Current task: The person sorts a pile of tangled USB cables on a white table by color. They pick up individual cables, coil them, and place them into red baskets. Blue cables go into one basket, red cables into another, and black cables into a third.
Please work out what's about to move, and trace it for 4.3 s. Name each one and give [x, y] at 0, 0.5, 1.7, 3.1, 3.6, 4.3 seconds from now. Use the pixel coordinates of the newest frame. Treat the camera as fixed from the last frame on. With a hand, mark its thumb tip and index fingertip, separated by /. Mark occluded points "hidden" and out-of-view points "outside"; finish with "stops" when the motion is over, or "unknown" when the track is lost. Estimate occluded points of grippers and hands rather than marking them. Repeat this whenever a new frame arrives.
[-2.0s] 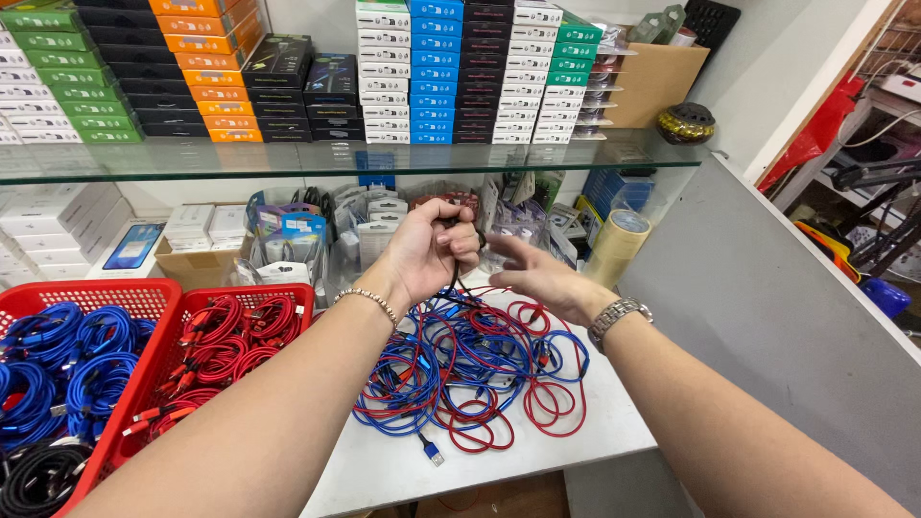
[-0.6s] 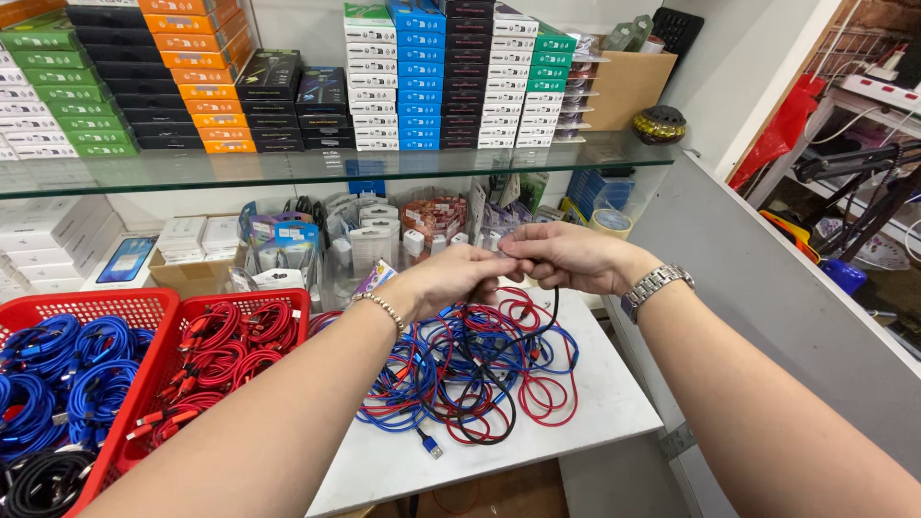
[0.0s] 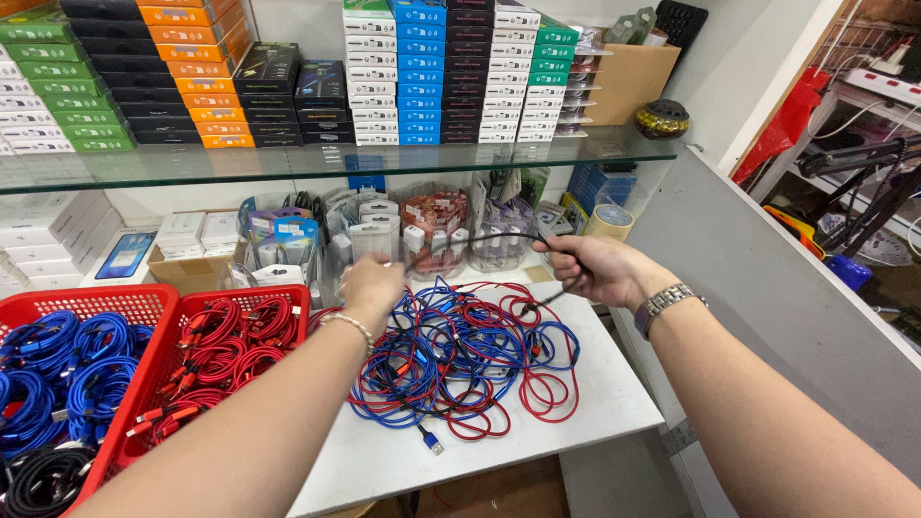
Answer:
black USB cable: [504, 266] [466, 259] [448, 290] [429, 291] [427, 209] [407, 288]
left hand: [398, 272]/[389, 272] [459, 172]/[475, 197] [442, 266]/[448, 284] [436, 270]/[433, 307] [398, 170]/[410, 169] [400, 246]/[402, 270]
right hand: [551, 238]/[538, 249] [472, 239]/[459, 243] [505, 243]/[502, 251] [482, 266]/[473, 282] [430, 308]/[412, 318] [471, 292]/[458, 302]

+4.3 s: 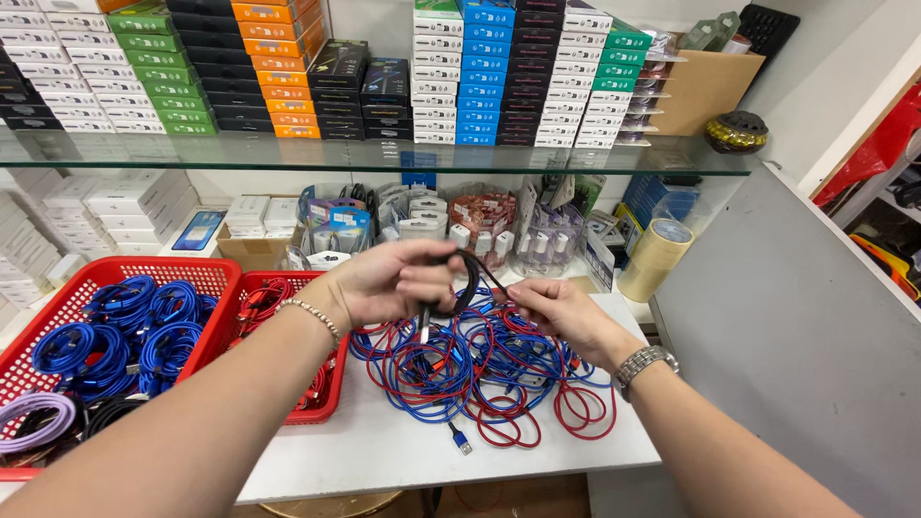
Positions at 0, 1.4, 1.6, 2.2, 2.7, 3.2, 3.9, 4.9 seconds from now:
black USB cable: [452, 282] [485, 286] [494, 288] [468, 283] [361, 288] [183, 338] [34, 412] [47, 432]
left hand: [450, 240]/[450, 264] [480, 279]/[481, 287] [485, 279]/[484, 287] [468, 273]/[465, 278] [337, 285]/[339, 268] [149, 351]/[149, 344] outside [227, 293]/[216, 293]
right hand: [515, 292]/[501, 302] [510, 277]/[499, 280] [526, 272]/[517, 266] [487, 268]/[460, 283] [373, 283]/[361, 265] [204, 321]/[192, 315] [65, 389]/[68, 377] [235, 284]/[226, 291]

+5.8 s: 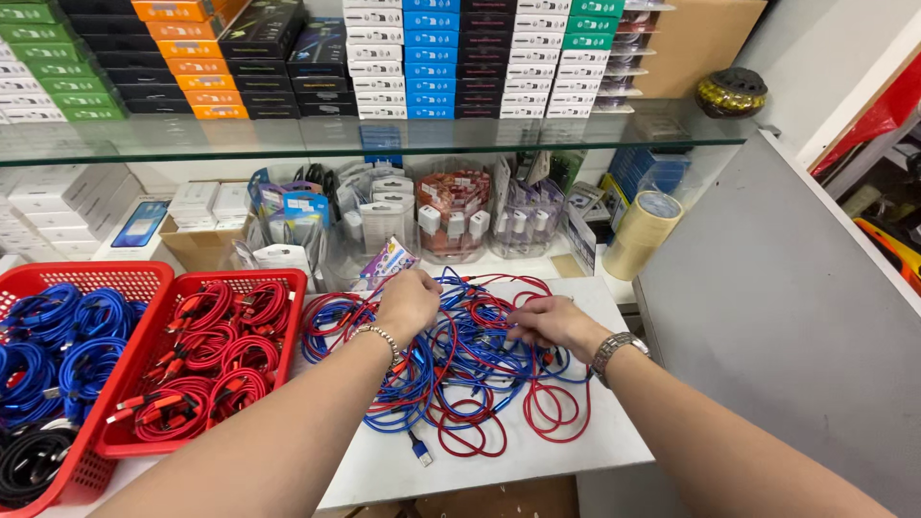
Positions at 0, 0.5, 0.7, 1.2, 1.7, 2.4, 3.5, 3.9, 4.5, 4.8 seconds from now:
blue USB cable: hidden hidden [404, 359] [405, 286] [437, 263] [455, 248] [551, 232] [556, 219] [426, 229] [527, 245]
red USB cable: hidden [469, 308] [485, 243] hidden hidden hidden hidden hidden hidden hidden
left hand: [432, 292]/[438, 295] [401, 331]/[403, 313] [393, 354]/[396, 344] [415, 235]/[419, 241] [409, 274]/[420, 292] [450, 215]/[460, 231] [409, 326]/[398, 330] [472, 330]/[459, 322] [400, 214]/[411, 230] [412, 299]/[377, 243]
right hand: [518, 315]/[513, 321] [465, 290]/[465, 297] [498, 226]/[499, 231] [483, 287]/[493, 270] [470, 215]/[451, 240] [423, 297]/[419, 301] [584, 215]/[569, 213] [609, 185]/[595, 193] [545, 306]/[529, 314] [577, 211]/[564, 203]

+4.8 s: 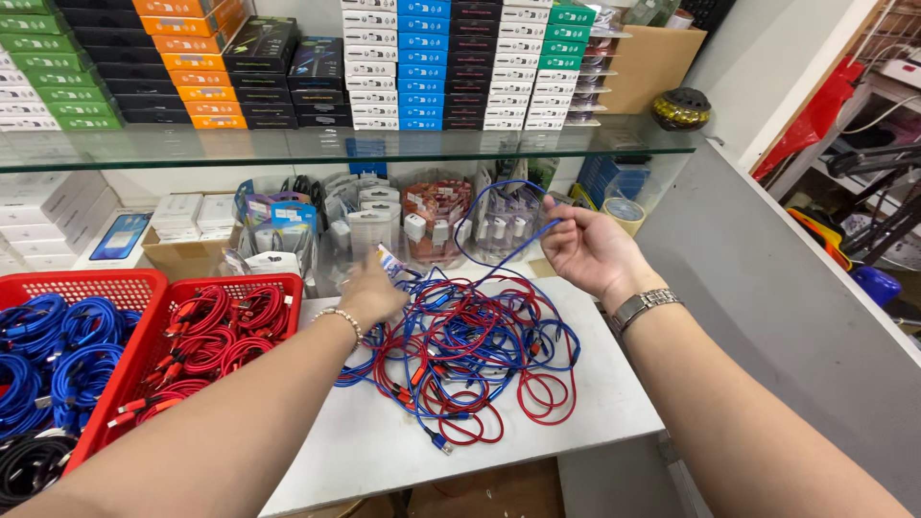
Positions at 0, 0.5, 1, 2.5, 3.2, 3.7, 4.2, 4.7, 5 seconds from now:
blue USB cable: [518, 237] [572, 259] [446, 273] [338, 270] [301, 274] [344, 313] [239, 295] [377, 280] [395, 279]
left hand: [410, 295]/[375, 244] [416, 279]/[408, 291] [466, 271]/[453, 283] [336, 247]/[349, 263] [266, 241]/[269, 247] [345, 273]/[339, 288] [179, 278]/[184, 268] [356, 243]/[365, 241] [368, 229]/[379, 229]
right hand: [561, 206]/[549, 198] [677, 244]/[670, 234] [468, 254]/[462, 265] [409, 361]/[414, 362] [478, 246]/[479, 264] [372, 307]/[362, 296] [489, 318]/[491, 333] [405, 303]/[405, 288] [374, 324]/[367, 317]

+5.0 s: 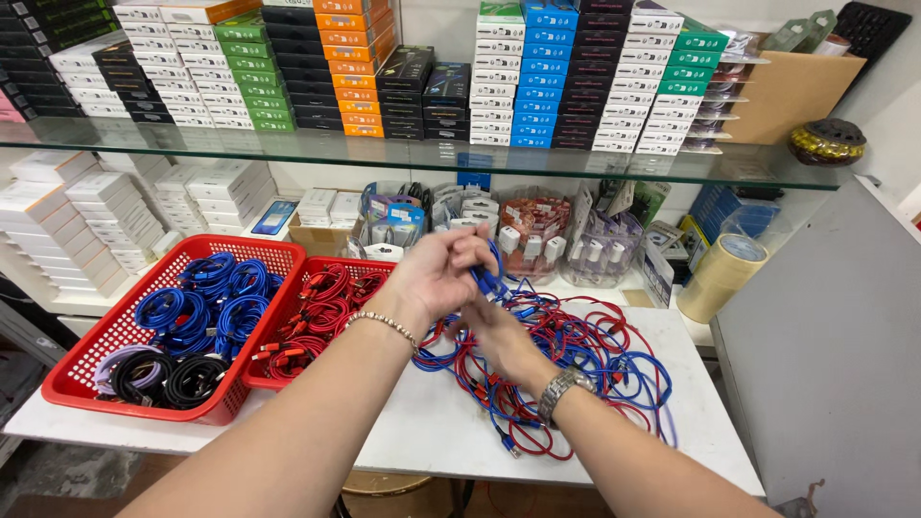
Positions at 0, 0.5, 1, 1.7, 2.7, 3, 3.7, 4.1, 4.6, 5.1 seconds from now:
blue USB cable: [486, 273] [480, 315] [441, 239] [440, 336] [492, 309] [472, 281] [494, 281] [467, 273] [458, 271] [454, 295]
left hand: [470, 226]/[480, 227] [492, 290]/[492, 314] [466, 249]/[459, 251] [461, 299]/[453, 316] [488, 273]/[489, 291] [470, 238]/[483, 241] [486, 236]/[493, 249] [470, 244]/[480, 249] [483, 274]/[485, 271] [475, 271]/[475, 301]
right hand: [461, 311]/[456, 304] [531, 284]/[524, 297] [483, 352]/[476, 360] [555, 296]/[552, 283] [527, 295]/[525, 297] [482, 332]/[482, 324] [515, 311]/[507, 315] [473, 316]/[469, 304] [491, 313]/[489, 309] [473, 299]/[485, 273]

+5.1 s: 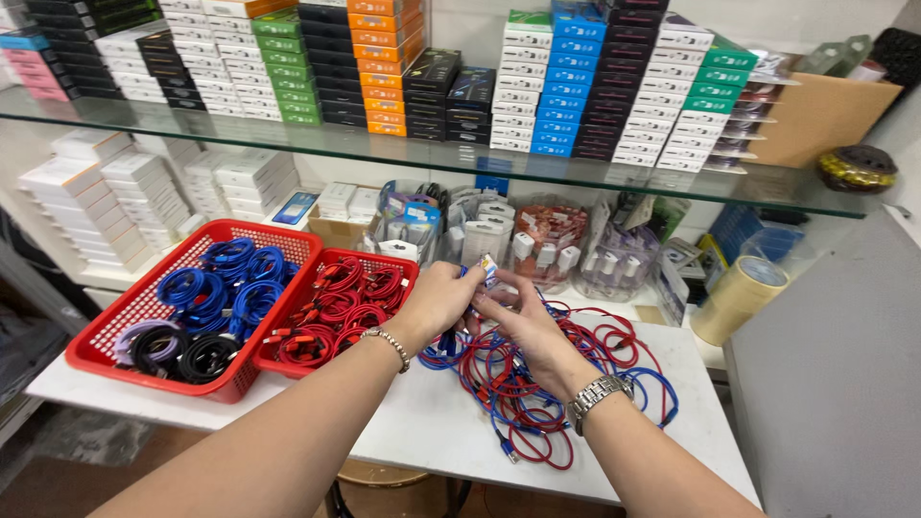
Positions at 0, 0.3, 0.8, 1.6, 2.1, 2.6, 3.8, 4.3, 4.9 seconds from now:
blue USB cable: [460, 295] [418, 315] [341, 269] [266, 257] stops
red USB cable: hidden hidden hidden hidden hidden hidden [659, 277] [645, 275] [513, 269]
left hand: [482, 273]/[481, 302] [429, 257]/[434, 296] [332, 272]/[338, 273] [244, 252]/[249, 254] [296, 233]/[298, 229] [470, 250]/[472, 254] [663, 239]/[666, 238] [616, 243]/[598, 241] [508, 244]/[515, 251]
right hand: [479, 301]/[493, 275] [415, 291]/[407, 294] [331, 252]/[343, 253] [274, 248]/[278, 234] [306, 235]/[313, 223] [488, 270]/[495, 266] [692, 223]/[688, 235] [678, 218]/[671, 234] [588, 262]/[580, 256]

